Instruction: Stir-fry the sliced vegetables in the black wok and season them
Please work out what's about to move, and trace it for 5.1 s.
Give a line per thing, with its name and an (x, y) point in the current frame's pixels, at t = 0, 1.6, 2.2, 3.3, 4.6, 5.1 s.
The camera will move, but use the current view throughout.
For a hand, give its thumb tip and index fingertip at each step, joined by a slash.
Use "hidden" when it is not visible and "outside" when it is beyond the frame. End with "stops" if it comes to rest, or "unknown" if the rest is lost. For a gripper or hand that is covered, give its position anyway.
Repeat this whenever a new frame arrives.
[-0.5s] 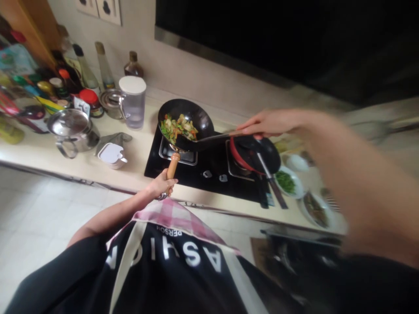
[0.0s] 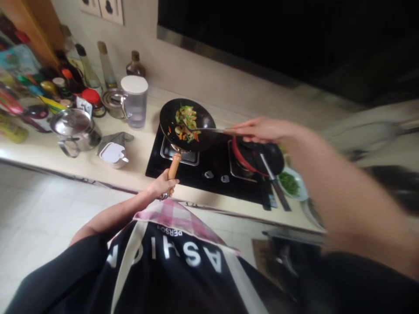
metal spatula with wooden handle: (213, 130) hidden (200, 131) (203, 148) (213, 140) (221, 128)
left hand: (180, 180)/(173, 175) (181, 180)/(173, 175) (181, 180)/(173, 174) (175, 168)/(166, 165) (178, 170)/(169, 159) (182, 179)/(173, 174)

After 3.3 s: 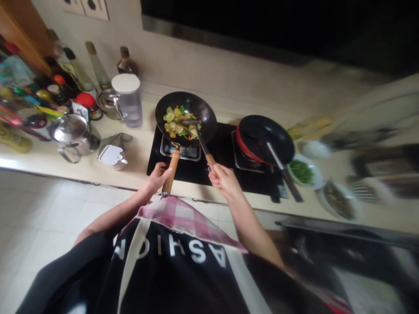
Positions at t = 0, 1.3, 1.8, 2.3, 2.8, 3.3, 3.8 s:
metal spatula with wooden handle: (202, 144) (212, 134) (220, 122) (228, 109) (223, 126) (212, 128) (210, 120)
sliced mixed vegetables: (180, 123) (181, 124) (179, 125) (178, 126) (177, 133) (176, 122) (186, 125)
left hand: (174, 167)/(166, 165) (177, 169)/(167, 158) (182, 178)/(173, 174) stops
right hand: (208, 161)/(208, 165) (233, 158)/(231, 144) unknown

